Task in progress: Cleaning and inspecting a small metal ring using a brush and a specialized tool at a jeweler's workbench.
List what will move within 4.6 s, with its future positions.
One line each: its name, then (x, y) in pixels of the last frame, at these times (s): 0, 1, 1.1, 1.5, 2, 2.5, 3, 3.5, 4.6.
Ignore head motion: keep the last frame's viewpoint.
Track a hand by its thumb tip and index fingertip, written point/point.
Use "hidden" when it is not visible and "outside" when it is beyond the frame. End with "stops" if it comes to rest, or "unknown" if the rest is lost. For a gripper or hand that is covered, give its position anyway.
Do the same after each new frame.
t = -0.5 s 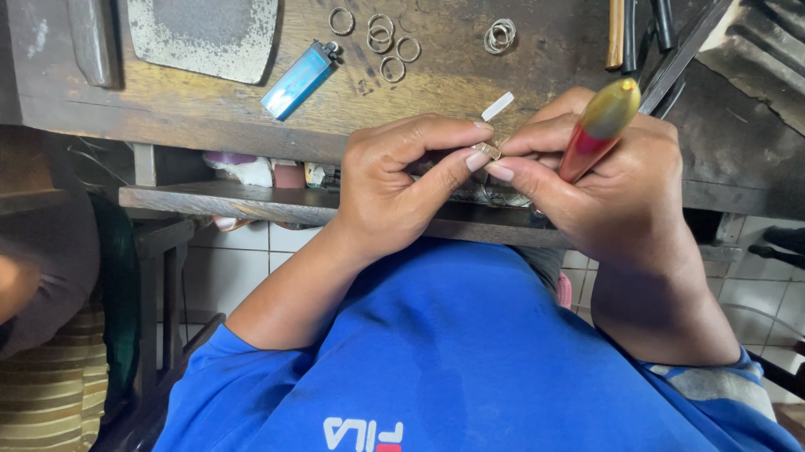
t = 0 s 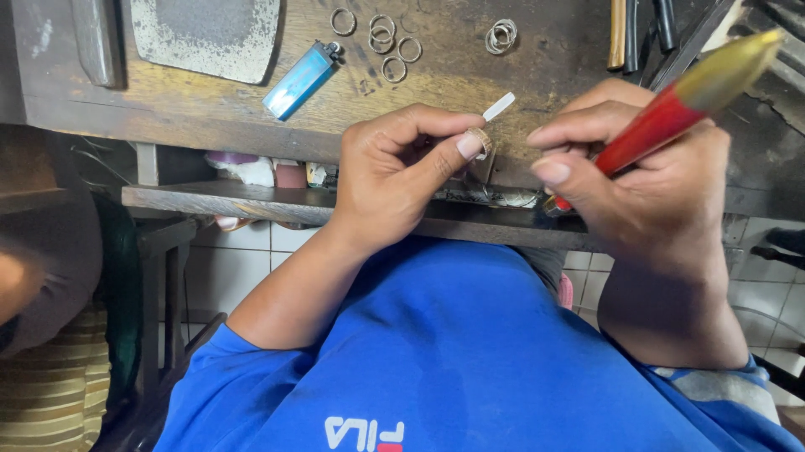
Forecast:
small patterned metal ring: (483, 144) (480, 143) (475, 152) (480, 160) (473, 145) (471, 143) (468, 141) outside outside
red-handled paintbrush with black bristles: (606, 163) (678, 198) (645, 143) (665, 146) outside (619, 194) (770, 100) outside outside
left hand: (476, 141)/(478, 124) (470, 138)/(481, 128) (470, 144)/(480, 138) (471, 156)/(473, 148) (469, 143)/(472, 153) (490, 181)/(499, 166) (466, 128)/(470, 118) outside outside
right hand: (535, 151)/(537, 142) (655, 188)/(668, 143) (634, 111)/(627, 115) (674, 134)/(661, 118) (730, 274)/(762, 162) (654, 155)/(632, 163) outside/(774, 101) outside outside

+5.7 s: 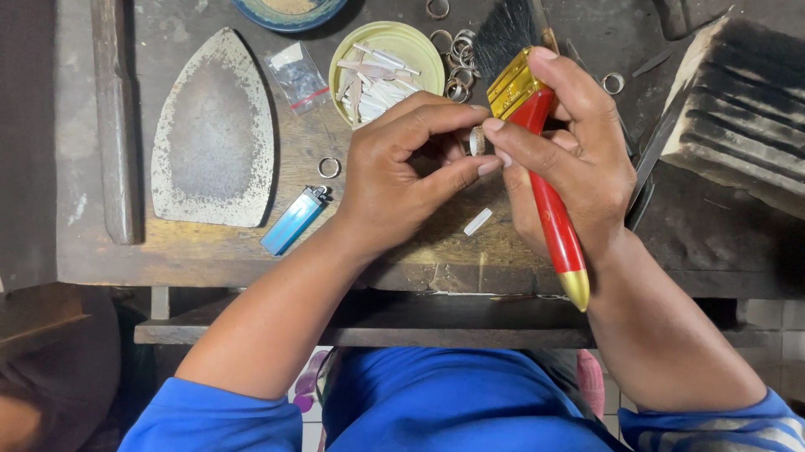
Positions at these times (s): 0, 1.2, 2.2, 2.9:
small patterned metal ring: (477, 141) (472, 134) (473, 162) (476, 162)
red-handled paintbrush with black bristles: (535, 141) (544, 137) (562, 126) (566, 134)
left hand: (495, 161)/(487, 115) (486, 153)/(484, 110) (472, 171)/(482, 147) (469, 148)/(476, 132)
right hand: (498, 124)/(493, 118) (514, 122)/(501, 115) (533, 117)/(524, 98) (538, 113)/(527, 101)

